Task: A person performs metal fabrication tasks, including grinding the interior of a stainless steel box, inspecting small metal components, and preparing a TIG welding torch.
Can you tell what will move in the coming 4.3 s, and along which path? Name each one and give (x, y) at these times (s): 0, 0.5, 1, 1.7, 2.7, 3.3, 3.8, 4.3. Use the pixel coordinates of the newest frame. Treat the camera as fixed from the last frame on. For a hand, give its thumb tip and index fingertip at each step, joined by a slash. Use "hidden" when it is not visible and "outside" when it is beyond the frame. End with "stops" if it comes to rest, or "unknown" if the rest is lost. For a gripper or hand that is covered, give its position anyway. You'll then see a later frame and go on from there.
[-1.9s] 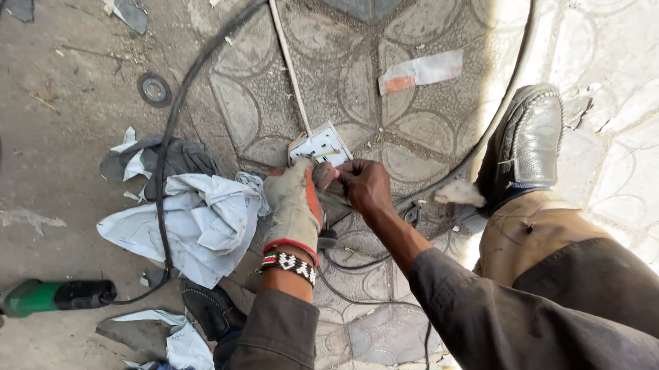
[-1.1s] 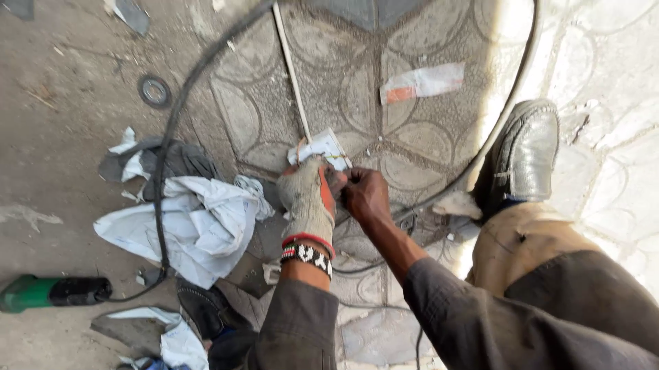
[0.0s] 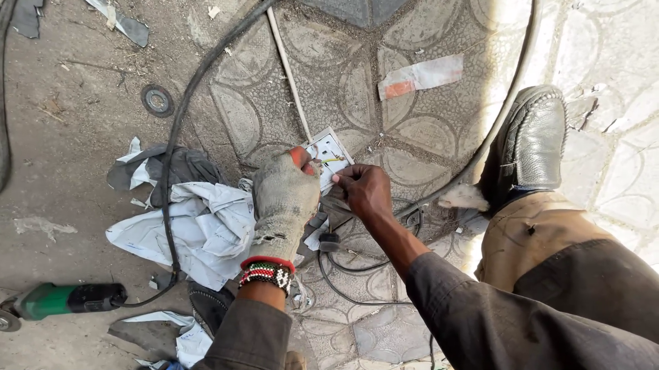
left hand: (310, 163)/(310, 161) (297, 168)/(304, 170) (303, 163)/(308, 166) (311, 161)/(311, 163) (338, 154)/(333, 162) (316, 156)/(302, 153) (319, 150)/(317, 153) (326, 162)/(323, 155)

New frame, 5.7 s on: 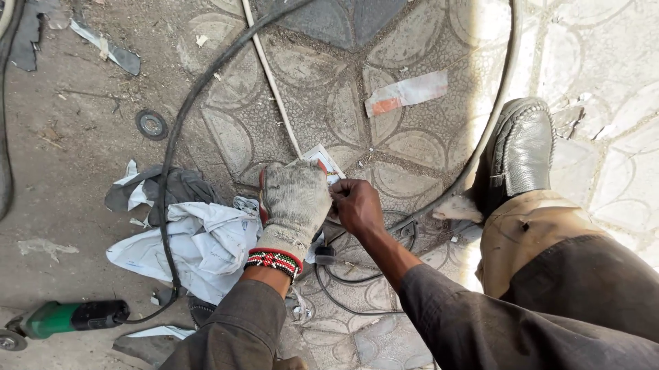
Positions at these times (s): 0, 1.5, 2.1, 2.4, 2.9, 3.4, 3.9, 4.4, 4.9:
green and black angle grinder: (64, 318) (64, 318) (64, 318) (64, 318) (64, 318) (64, 318) (64, 318) (37, 359) outside
black power cable with bare wire ends: (335, 214) (333, 216) (332, 215) (329, 215) (340, 231) stops
left hand: (322, 159)/(312, 162) (306, 187)/(300, 192) (303, 182)/(301, 180) (294, 180)/(289, 176) (300, 183)/(296, 189) (140, 362)/(128, 344) outside outside outside
right hand: (332, 197)/(324, 199) (324, 199)/(321, 199) (322, 194)/(319, 194) (323, 197)/(319, 197) (360, 229)/(360, 225) (398, 315)/(392, 293) (151, 345)/(155, 325) outside unknown

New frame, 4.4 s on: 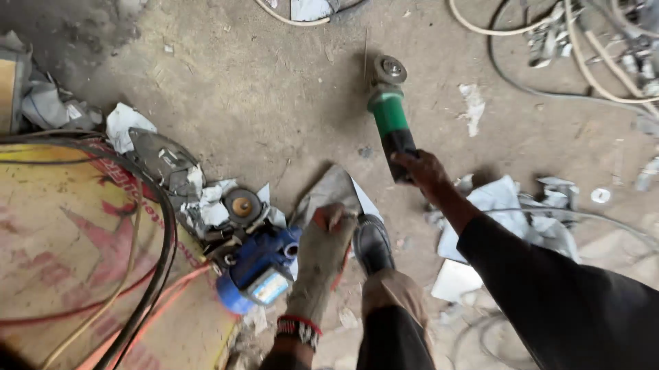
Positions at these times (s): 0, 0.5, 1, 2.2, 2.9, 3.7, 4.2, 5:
black power cable with bare wire ends: (587, 216) (587, 216) hidden hidden (541, 308) stops

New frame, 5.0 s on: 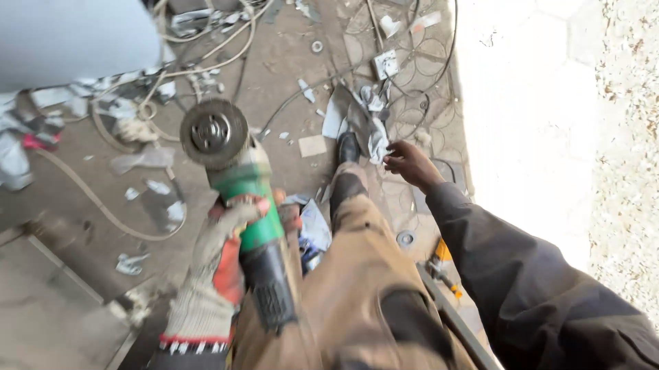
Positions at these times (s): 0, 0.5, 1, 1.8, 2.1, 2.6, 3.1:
green and black angle grinder: (247, 211) (334, 119) (321, 127) (318, 120) (295, 127) (146, 369) outside
left hand: (262, 208)/(271, 202) (340, 119)/(334, 113) (328, 127)/(329, 125) (323, 113)/(329, 114) (295, 119)/(301, 118) outside/(138, 348) outside
right hand: (382, 157)/(384, 146) (384, 98)/(382, 96) (382, 86)/(379, 86) (355, 116)/(347, 110) (355, 168)/(340, 145) outside/(251, 349) outside

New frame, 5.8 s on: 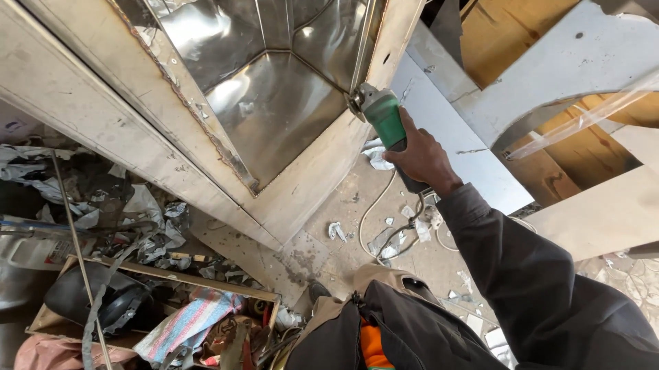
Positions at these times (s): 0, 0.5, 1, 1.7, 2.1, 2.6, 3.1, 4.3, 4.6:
green and black angle grinder: (389, 125) (390, 127) (339, 166) (282, 130) (301, 84) (331, 94) (357, 150) outside outside
right hand: (382, 154)/(401, 106) (385, 157)/(402, 108) (357, 200)/(341, 148) (285, 154)/(281, 105) (293, 102)/(301, 73) (323, 113)/(330, 73) (384, 180)/(358, 131) outside outside

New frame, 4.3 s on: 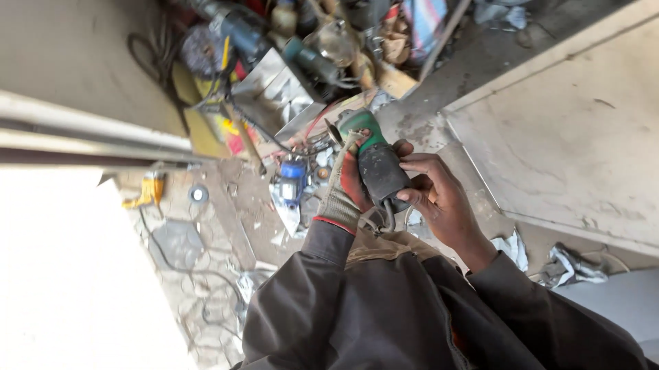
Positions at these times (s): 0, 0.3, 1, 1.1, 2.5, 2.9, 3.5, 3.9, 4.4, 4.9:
green and black angle grinder: (368, 152) (337, 184) (219, 155) (217, 158) (219, 150) (209, 163) (220, 145) (220, 140) (217, 132) (219, 131)
TIG welding torch with pink nozzle and yellow cap: (222, 87) (222, 87) (222, 87) (222, 87) (210, 95) (208, 98) (242, 106) (286, 126) (282, 131) (328, 75)
left hand: (353, 154)/(390, 145) (320, 179)/(344, 166) (231, 157)/(220, 157) (229, 161)/(219, 159) (229, 153)/(223, 154) (220, 165)/(213, 166) (232, 151)/(211, 148) (232, 144)/(212, 143) (229, 139)/(214, 134) (230, 145)/(220, 146)
right hand: (402, 188)/(403, 165) (381, 210)/(370, 191) (317, 123)/(324, 125) (312, 102)/(323, 103) (220, 107)/(230, 98) (226, 104)/(227, 103) (281, 144)/(285, 127) (315, 179)/(313, 157) (302, 192)/(301, 171) (359, 108)/(363, 96)

